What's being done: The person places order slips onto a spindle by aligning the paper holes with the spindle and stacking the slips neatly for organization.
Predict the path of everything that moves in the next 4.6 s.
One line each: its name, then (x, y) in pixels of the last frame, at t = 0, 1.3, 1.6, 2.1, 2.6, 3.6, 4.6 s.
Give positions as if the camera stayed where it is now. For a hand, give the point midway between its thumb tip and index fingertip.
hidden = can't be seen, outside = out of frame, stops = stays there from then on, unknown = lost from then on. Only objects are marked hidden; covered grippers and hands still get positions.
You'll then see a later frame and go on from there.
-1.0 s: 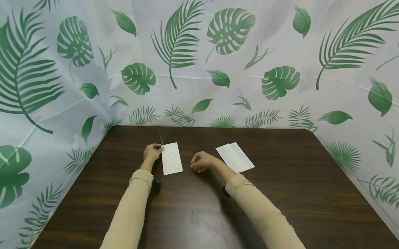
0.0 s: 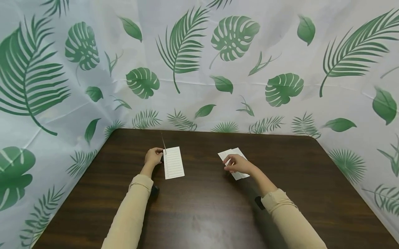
right hand: (231, 165) (252, 167) (252, 167) (253, 165) (250, 163) (259, 158) (258, 163)

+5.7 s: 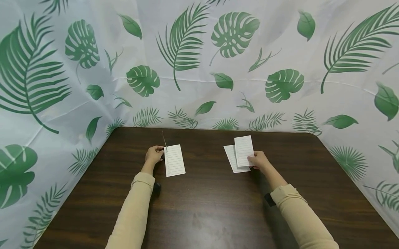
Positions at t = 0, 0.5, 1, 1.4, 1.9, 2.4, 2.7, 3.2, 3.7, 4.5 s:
white lined order slip: (244, 151) (234, 150) (221, 148) (213, 148) (205, 152) (200, 155) (196, 155) (187, 150) (178, 143) (171, 135)
left hand: (170, 149) (170, 147) (163, 145) (169, 144) (191, 147) (198, 146) (194, 146) (185, 142) (177, 134) (170, 126)
right hand: (254, 157) (245, 155) (232, 153) (224, 154) (217, 157) (212, 160) (210, 165) (206, 162) (195, 156) (188, 147)

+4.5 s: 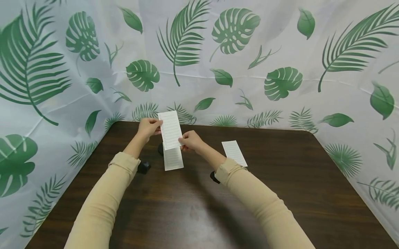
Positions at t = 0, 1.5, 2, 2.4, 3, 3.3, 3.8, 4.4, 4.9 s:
white lined order slip: (170, 130) (170, 133) (170, 136) (171, 140) (172, 147) (173, 150) (173, 154) stops
left hand: (169, 121) (168, 124) (168, 126) (170, 130) (170, 137) (170, 140) (170, 143) stops
right hand: (187, 142) (186, 145) (185, 147) (186, 151) (186, 158) (187, 161) (188, 164) stops

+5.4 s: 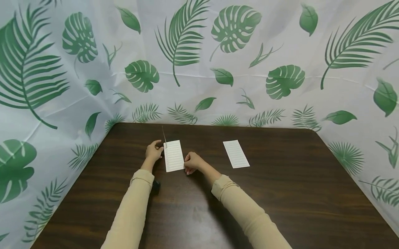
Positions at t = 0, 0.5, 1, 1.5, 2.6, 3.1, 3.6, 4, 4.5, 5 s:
right hand: (191, 163) (191, 163) (191, 161) (190, 163) (228, 146) (242, 149) (246, 156) (247, 158) (246, 159) (242, 158)

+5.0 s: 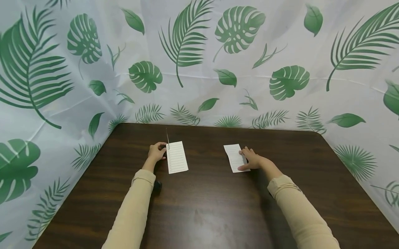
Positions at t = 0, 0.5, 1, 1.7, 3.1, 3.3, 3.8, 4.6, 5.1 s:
white lined order slip: (236, 158) (238, 156) (238, 158) (238, 156) (233, 149) (232, 149) (224, 150) (212, 152) (208, 153)
left hand: (173, 146) (173, 146) (173, 146) (173, 146) (169, 146) (169, 146) (187, 147) (209, 143) (209, 146)
right hand: (245, 160) (247, 158) (247, 161) (249, 159) (245, 157) (244, 157) (234, 156) (223, 158) (219, 160)

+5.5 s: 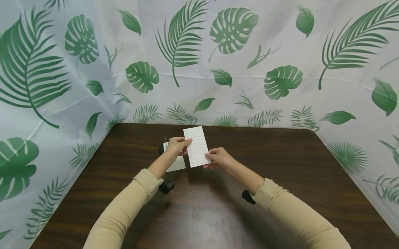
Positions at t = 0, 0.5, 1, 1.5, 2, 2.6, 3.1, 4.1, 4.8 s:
white lined order slip: (197, 147) (185, 130) (175, 126) (172, 130) (171, 134) (171, 135) (171, 135) (172, 146) (174, 154)
left hand: (198, 140) (185, 120) (172, 114) (170, 120) (170, 125) (170, 126) (169, 125) (171, 137) (173, 144)
right hand: (211, 156) (199, 143) (188, 137) (186, 140) (185, 144) (185, 144) (186, 145) (185, 156) (189, 162)

